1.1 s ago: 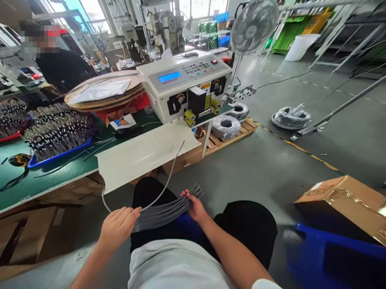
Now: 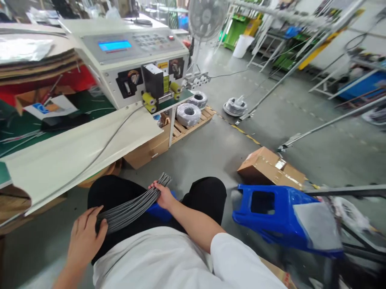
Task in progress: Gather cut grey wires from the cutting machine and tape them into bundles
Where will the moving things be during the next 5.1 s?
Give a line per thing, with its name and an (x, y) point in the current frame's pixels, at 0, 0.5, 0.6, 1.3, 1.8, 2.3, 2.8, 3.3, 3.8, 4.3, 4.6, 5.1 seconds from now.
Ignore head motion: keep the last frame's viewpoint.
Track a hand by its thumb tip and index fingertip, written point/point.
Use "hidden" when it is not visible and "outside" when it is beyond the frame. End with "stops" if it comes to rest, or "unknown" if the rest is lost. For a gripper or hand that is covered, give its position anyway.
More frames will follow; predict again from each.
bundle of cut grey wires: (131, 210) (139, 206) (133, 211) (130, 210) (130, 210) (130, 207) (133, 206) (137, 204) (124, 209) (130, 211) (130, 210) (135, 206)
single grey wire: (90, 165) (90, 165) (90, 165) (67, 162) (77, 177) (94, 227) hidden hidden hidden hidden hidden hidden
single grey wire: hidden hidden hidden hidden hidden (68, 169) (68, 169) (68, 169) (68, 169) (93, 166) (100, 166) (101, 221)
left hand: (104, 220)/(104, 207) (125, 200)/(129, 185) (122, 187)/(121, 171) (113, 166)/(95, 147) (93, 180)/(95, 172) (106, 230)/(110, 224) (102, 227)/(104, 225) (138, 209)/(137, 195) (150, 201)/(144, 196) (117, 161)/(102, 143) (114, 167)/(107, 155) (107, 218)/(113, 207)

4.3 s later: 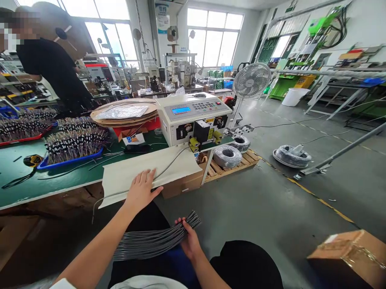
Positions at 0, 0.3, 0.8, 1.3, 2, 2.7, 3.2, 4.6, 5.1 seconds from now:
single grey wire: (140, 184) (144, 186) (126, 240) (120, 253) hidden hidden hidden hidden hidden
single grey wire: hidden hidden hidden (140, 179) (140, 179) (140, 179) (143, 184) (119, 253) hidden
left hand: (161, 186)/(156, 169) (157, 190)/(155, 179) (138, 238)/(144, 229) (136, 256)/(142, 248) (138, 246)/(141, 231) (154, 216)/(160, 202) (159, 188)/(156, 172) (140, 258)/(139, 257) (137, 247)/(140, 245)

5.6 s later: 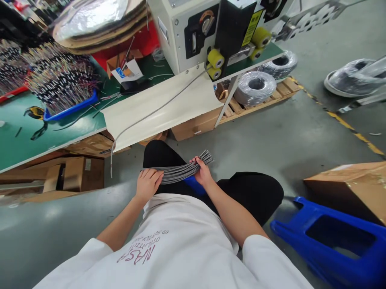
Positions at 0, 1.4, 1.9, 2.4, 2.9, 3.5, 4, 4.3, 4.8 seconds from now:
single grey wire: (148, 116) (154, 178) (154, 180) hidden hidden hidden hidden hidden hidden
single grey wire: hidden hidden (141, 121) (141, 121) (141, 121) (143, 118) (146, 136) (151, 172) (150, 182)
left hand: (161, 176)/(162, 173) (166, 180)/(168, 176) (166, 185)/(170, 180) (157, 174)/(159, 166) (168, 152)/(171, 142) (170, 129)/(162, 108) (158, 140)/(159, 133) (159, 174)/(161, 170) (162, 182)/(166, 178)

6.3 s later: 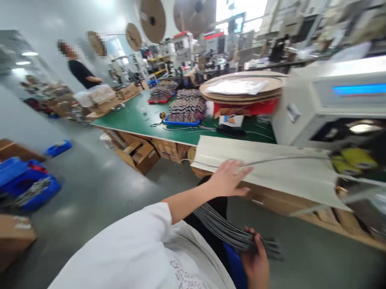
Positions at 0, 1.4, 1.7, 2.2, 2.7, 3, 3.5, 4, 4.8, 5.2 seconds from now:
bundle of cut grey wires: (232, 233) (225, 228) (228, 229) (226, 231) stops
single grey wire: (242, 165) (201, 210) (204, 213) hidden hidden hidden hidden hidden hidden hidden
single grey wire: hidden (299, 188) (299, 188) (299, 188) (299, 188) (299, 188) (270, 178) (253, 208) (229, 222) hidden
left hand: (247, 189)/(251, 169) (219, 229)/(220, 226) (219, 231)/(223, 228) (207, 221)/(216, 212) (223, 230)/(230, 227) (229, 229)/(233, 230) (254, 193)/(256, 172) (232, 205)/(234, 200) (219, 228)/(222, 226) (206, 215)/(211, 207)

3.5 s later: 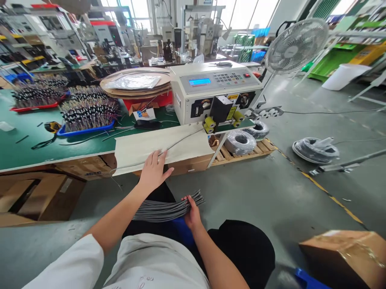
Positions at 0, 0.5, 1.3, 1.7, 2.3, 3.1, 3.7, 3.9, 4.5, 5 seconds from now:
single grey wire: (156, 157) (155, 187) (153, 207) hidden hidden hidden hidden hidden hidden hidden
single grey wire: hidden hidden (151, 157) (151, 157) (151, 157) (152, 164) (134, 217) (134, 218) hidden hidden
left hand: (171, 170)/(167, 153) (160, 189)/(162, 183) (160, 214)/(163, 209) (147, 212)/(150, 201) (178, 213)/(178, 200) (166, 166)/(164, 160) (151, 219)/(153, 216) (150, 218)/(151, 215) (146, 216)/(150, 200) (150, 214)/(154, 200)

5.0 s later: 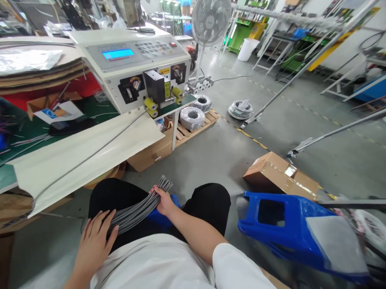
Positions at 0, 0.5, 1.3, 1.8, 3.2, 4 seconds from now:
single grey wire: (84, 161) (84, 161) (97, 208) (95, 243) hidden hidden
single grey wire: hidden hidden hidden (131, 119) (131, 119) (105, 162)
left hand: (116, 227)/(116, 210) (122, 204)/(126, 192) (111, 202)/(115, 189) (118, 229)/(120, 224) (123, 163)/(113, 144) (131, 158)/(117, 139)

